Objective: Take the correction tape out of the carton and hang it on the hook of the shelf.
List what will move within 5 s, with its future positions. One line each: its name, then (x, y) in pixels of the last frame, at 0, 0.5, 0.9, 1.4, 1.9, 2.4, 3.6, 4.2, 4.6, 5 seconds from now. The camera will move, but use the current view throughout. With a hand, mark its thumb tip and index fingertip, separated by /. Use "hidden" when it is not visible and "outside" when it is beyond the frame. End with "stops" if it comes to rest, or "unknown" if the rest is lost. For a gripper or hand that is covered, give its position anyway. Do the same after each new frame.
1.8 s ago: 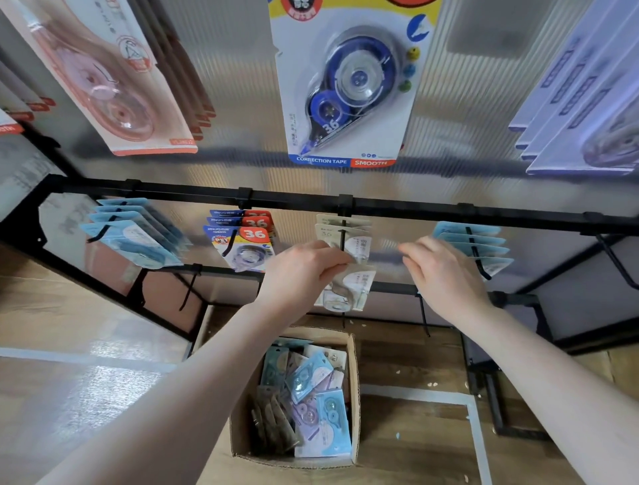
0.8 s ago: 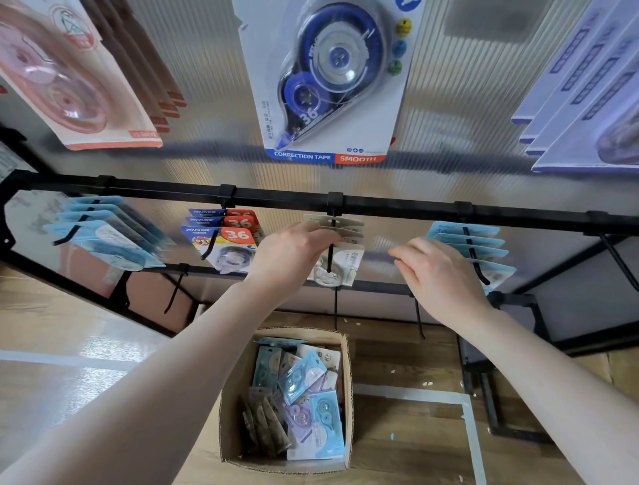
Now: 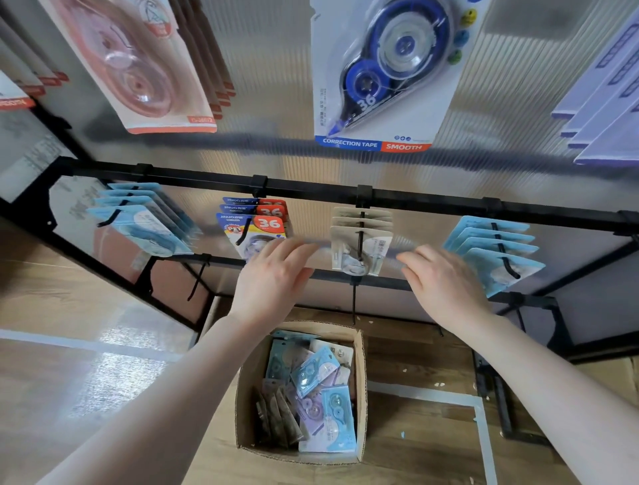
blue correction tape pack: (315, 372) (315, 372) (315, 372) (315, 372) (315, 372) (313, 371) (324, 369) (382, 362) (475, 364) (625, 363)
blue correction tape pack: (281, 360) (281, 360) (281, 360) (281, 360) (281, 360) (286, 363) (284, 371) (308, 351) (366, 339) (510, 347)
left hand: (306, 267)/(312, 247) (268, 335)/(264, 316) (275, 384)/(268, 360) (285, 367)/(281, 344) (286, 365)/(283, 340) (287, 358)/(291, 336) (288, 356)/(286, 354) (294, 358)/(302, 349) (347, 330)/(352, 326) (487, 330)/(494, 325)
right hand: (409, 272)/(403, 261) (359, 315)/(355, 298) (340, 352)/(335, 344) (329, 349)/(328, 341) (328, 357)/(332, 351) (325, 361)/(331, 352) (335, 357)/(334, 363) (393, 343)/(389, 342) (491, 342)/(487, 343) (637, 344)/(631, 341)

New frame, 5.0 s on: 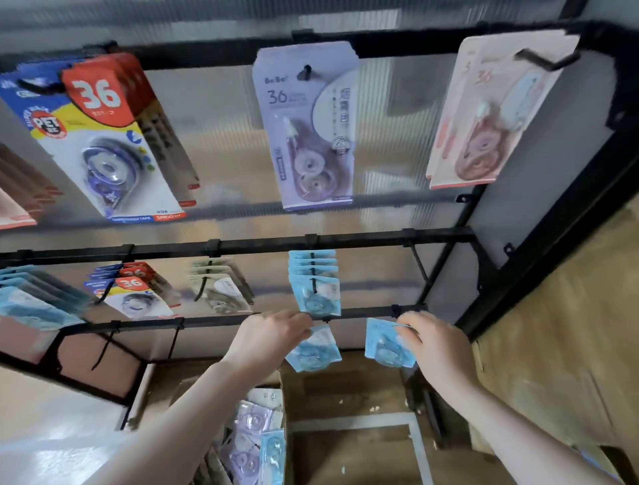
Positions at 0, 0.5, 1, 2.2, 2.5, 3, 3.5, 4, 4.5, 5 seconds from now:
blue correction tape pack: (389, 343) (428, 305) (426, 303) (409, 265) stops
blue correction tape pack: (313, 348) (376, 324) (373, 327) (404, 315) (419, 309) (428, 309) (418, 295) (420, 285) (414, 283) (414, 283)
left hand: (301, 338)/(298, 333) (363, 316)/(359, 308) (363, 318)/(360, 310) (400, 294)/(400, 294) (417, 288)/(418, 288) (426, 288)/(431, 275) (396, 297)/(416, 277) (396, 289)/(411, 267) (352, 322)/(351, 299) (196, 389)/(196, 369)
right hand: (400, 327)/(400, 325) (438, 290)/(437, 291) (432, 288)/(429, 278) (456, 292)/(455, 271) (491, 318)/(490, 296) (496, 324)/(496, 301) (497, 326)/(495, 305) (494, 326)/(494, 304) (465, 341)/(469, 314) (346, 378)/(348, 350)

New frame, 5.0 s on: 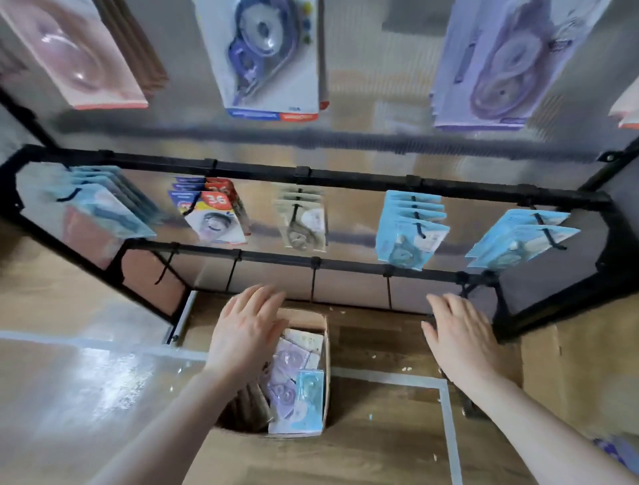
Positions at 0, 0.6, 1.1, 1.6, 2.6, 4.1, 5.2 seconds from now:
blue correction tape pack: (310, 400) (310, 400) (310, 400) (310, 400) (304, 402) (288, 369) (292, 350)
purple correction tape pack: hidden (255, 354) (255, 354) (255, 354) (250, 357) (252, 345) (256, 340)
left hand: (282, 317)/(279, 298) (194, 364)/(191, 338) (251, 352)/(250, 328) (257, 351)/(261, 332) (251, 347)/(253, 343) (248, 344)/(251, 339) (255, 331)/(251, 333)
right hand: (429, 334)/(435, 307) (303, 353)/(310, 329) (303, 343)/(306, 331) (315, 358)/(309, 354) (302, 397)/(314, 396) (314, 368)/(307, 367) (308, 338)/(307, 341)

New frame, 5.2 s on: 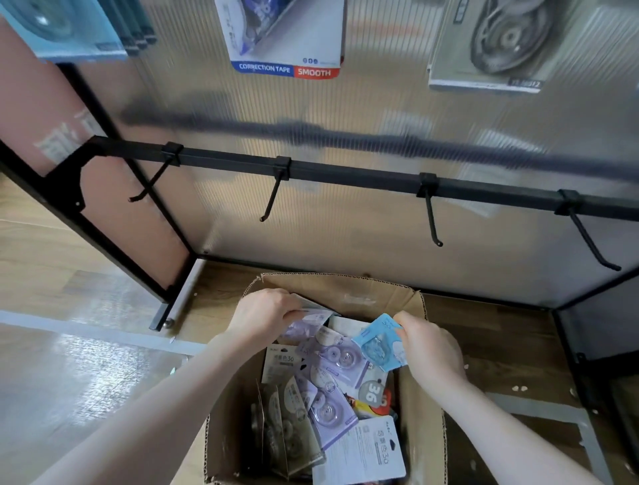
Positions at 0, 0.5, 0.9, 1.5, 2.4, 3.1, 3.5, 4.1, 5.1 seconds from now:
blue correction tape pack: (382, 343) (475, 317) outside outside outside outside outside outside outside
purple correction tape pack: (305, 324) (298, 275) hidden hidden hidden hidden hidden hidden hidden
left hand: (306, 306)/(297, 311) (288, 233)/(284, 253) unknown
right hand: (403, 324)/(403, 328) (531, 289)/(523, 264) unknown

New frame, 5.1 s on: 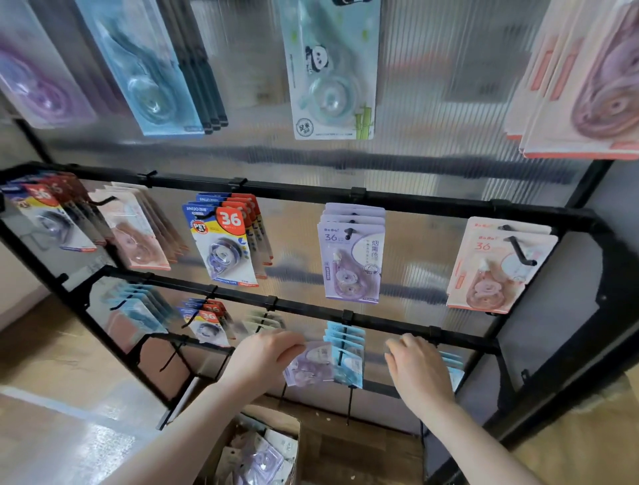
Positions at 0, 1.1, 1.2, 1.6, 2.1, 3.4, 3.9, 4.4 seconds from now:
purple correction tape pack: (310, 365) (103, 376) (100, 382) (121, 387) (159, 386) (163, 383) (172, 372) (179, 360)
left hand: (301, 344)/(301, 344) (76, 359)/(88, 359) (77, 363)/(87, 364) (106, 371)/(110, 369) (149, 378)/(153, 374) (154, 368)/(159, 366) (164, 360)/(170, 356) (174, 345)/(180, 343)
right hand: (392, 379)/(392, 367) (163, 354)/(176, 343) (163, 356)/(174, 345) (169, 386)/(170, 374) (191, 381)/(193, 374) (203, 390)/(201, 383) (205, 392)/(201, 384) (209, 392)/(205, 381)

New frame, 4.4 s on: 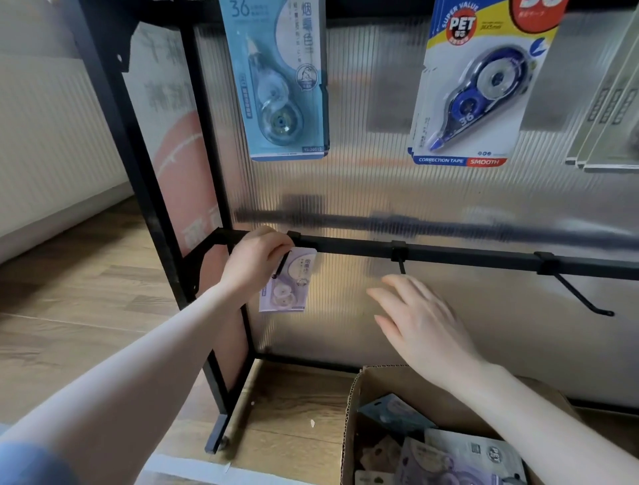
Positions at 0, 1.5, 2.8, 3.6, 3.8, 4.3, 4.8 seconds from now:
olive correction tape pack: hidden outside outside outside outside (419, 482) (380, 419)
purple correction tape pack: outside outside outside outside outside outside (488, 419)
left hand: (283, 243)/(288, 244) (431, 461)/(423, 407) outside outside (412, 471)/(413, 471) (409, 423)/(402, 424) (355, 352)/(355, 357)
right hand: (387, 323)/(378, 296) outside/(537, 473) outside outside outside (520, 466)/outside (475, 358)/(481, 371)

